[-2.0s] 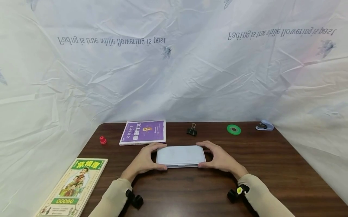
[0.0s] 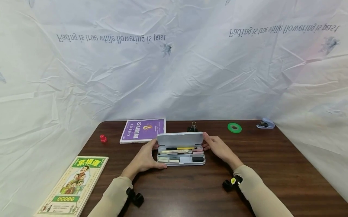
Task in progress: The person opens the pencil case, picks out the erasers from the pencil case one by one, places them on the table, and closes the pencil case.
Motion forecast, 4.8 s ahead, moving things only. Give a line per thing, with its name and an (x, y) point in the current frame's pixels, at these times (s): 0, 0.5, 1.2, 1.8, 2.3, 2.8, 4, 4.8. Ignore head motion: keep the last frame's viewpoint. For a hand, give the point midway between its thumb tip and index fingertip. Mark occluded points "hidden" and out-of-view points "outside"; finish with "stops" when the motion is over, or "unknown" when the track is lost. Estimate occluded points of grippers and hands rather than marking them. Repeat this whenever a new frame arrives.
salmon pink eraser: (198, 150) (198, 150) (198, 150) (198, 150) (197, 150) (204, 139) (237, 145) (237, 144)
right hand: (203, 138) (202, 140) (206, 136) (198, 150) (196, 152) (206, 140) (238, 147) (226, 131)

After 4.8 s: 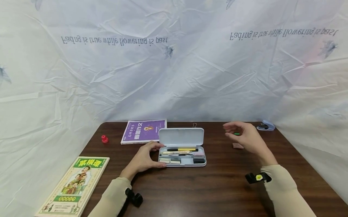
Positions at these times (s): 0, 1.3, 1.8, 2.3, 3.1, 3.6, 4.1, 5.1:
light pink eraser: (198, 154) (199, 154) (199, 150) (232, 135) (240, 157) stops
right hand: (226, 132) (199, 155) (200, 151) (237, 138) (242, 158) (232, 142) (208, 137) (198, 160)

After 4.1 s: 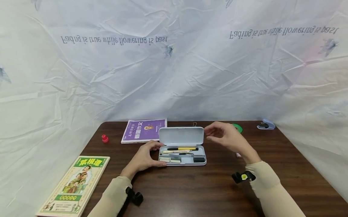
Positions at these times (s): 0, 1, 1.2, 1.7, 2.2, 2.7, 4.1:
gray eraser: (199, 159) (198, 159) (198, 157) (204, 141) (220, 137) (218, 146) hidden
right hand: (208, 137) (198, 159) (199, 158) (208, 142) (222, 138) (219, 147) (199, 157)

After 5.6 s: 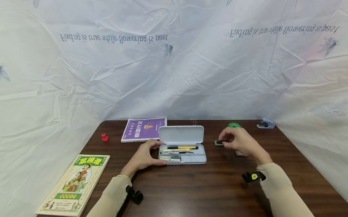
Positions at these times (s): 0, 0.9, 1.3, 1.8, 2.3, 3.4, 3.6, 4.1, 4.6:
black eraser: (221, 142) (222, 152) stops
blue-gray eraser: (176, 157) (176, 157) (176, 157) (176, 157) (176, 157) (209, 132) (227, 133) (245, 156) (246, 166)
right hand: (224, 143) (222, 151) (208, 135) (183, 141) (175, 157) (214, 135) (233, 136) (249, 159) (249, 170)

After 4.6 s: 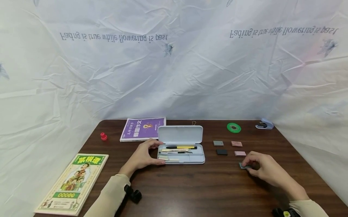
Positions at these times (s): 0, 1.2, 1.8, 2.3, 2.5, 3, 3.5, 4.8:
white eraser: (174, 159) (174, 159) (174, 159) (174, 159) (174, 159) (173, 159) (173, 159) (248, 163)
right hand: (247, 170) (207, 137) (181, 139) (173, 158) (173, 159) (173, 161) (173, 160) (250, 167)

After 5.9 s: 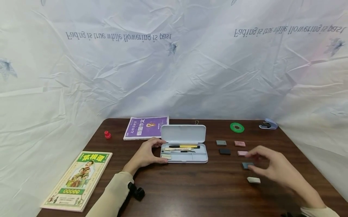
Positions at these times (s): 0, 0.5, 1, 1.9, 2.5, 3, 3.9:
white eraser: (166, 157) (166, 157) (166, 157) (166, 157) (167, 157) (167, 157) (210, 142)
right hand: (249, 164) (218, 130) (185, 127) (165, 156) (167, 157) (169, 157) (212, 144)

